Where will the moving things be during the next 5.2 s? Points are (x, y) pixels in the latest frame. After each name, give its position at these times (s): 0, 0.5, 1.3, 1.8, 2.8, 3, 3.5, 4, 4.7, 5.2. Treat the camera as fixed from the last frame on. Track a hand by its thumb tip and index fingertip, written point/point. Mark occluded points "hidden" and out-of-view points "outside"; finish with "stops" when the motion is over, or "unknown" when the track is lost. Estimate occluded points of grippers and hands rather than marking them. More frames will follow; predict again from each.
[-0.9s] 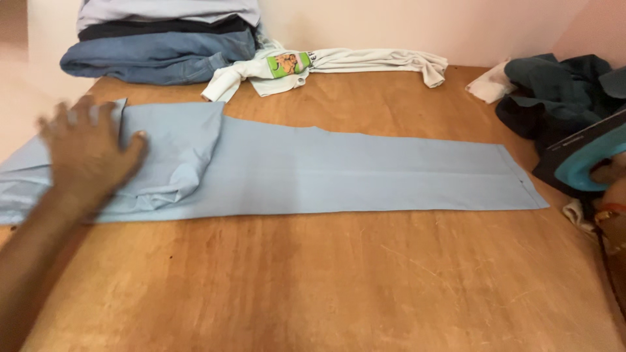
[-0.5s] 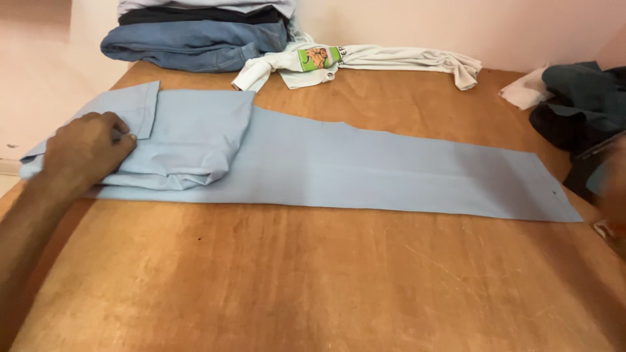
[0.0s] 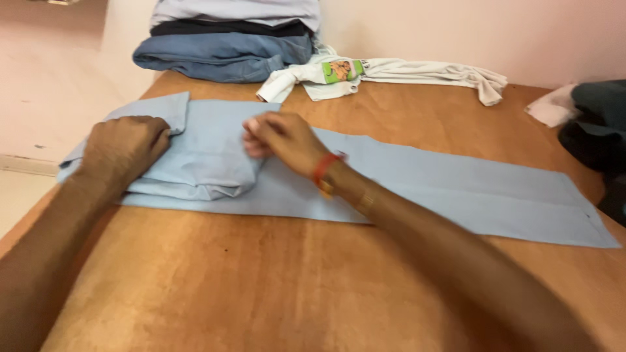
light blue trousers: (289, 181) (297, 178) (313, 167) (321, 169) (333, 175) (330, 179) (320, 180) (327, 173) (314, 196) (317, 182)
left hand: (167, 135)/(159, 135) (232, 132)/(226, 130) (584, 211)/(579, 211) (611, 249)/(614, 251) (222, 162)/(205, 133) (208, 177)/(209, 143) (130, 194)/(133, 170) (127, 170)/(134, 153) (204, 137)/(207, 114) (216, 157)/(211, 132)
right hand: (251, 122)/(243, 131) (233, 93)/(235, 93) (531, 151)/(547, 153) (566, 179)/(579, 171) (605, 202)/(615, 193) (604, 207)/(614, 198) (625, 277)/(598, 235) outside outside (538, 211)/(553, 183)

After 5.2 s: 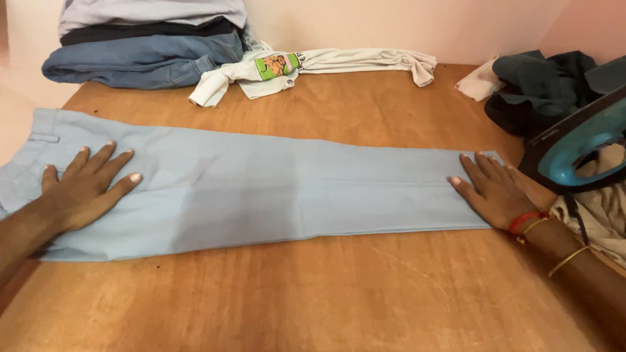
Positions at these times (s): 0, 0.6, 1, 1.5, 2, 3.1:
light blue trousers: (254, 191) (254, 162) (260, 173) (260, 172) (260, 177) (251, 177)
left hand: (139, 182)/(133, 157) (166, 156)/(149, 136) (167, 169)/(149, 146) (167, 168)/(150, 146) (199, 156)/(191, 139) (198, 153)/(168, 138)
right hand: (455, 184)/(466, 157) (444, 151)/(449, 134) (463, 164)/(464, 145) (515, 187)/(519, 173) (445, 130)/(453, 126) (444, 159)/(452, 147)

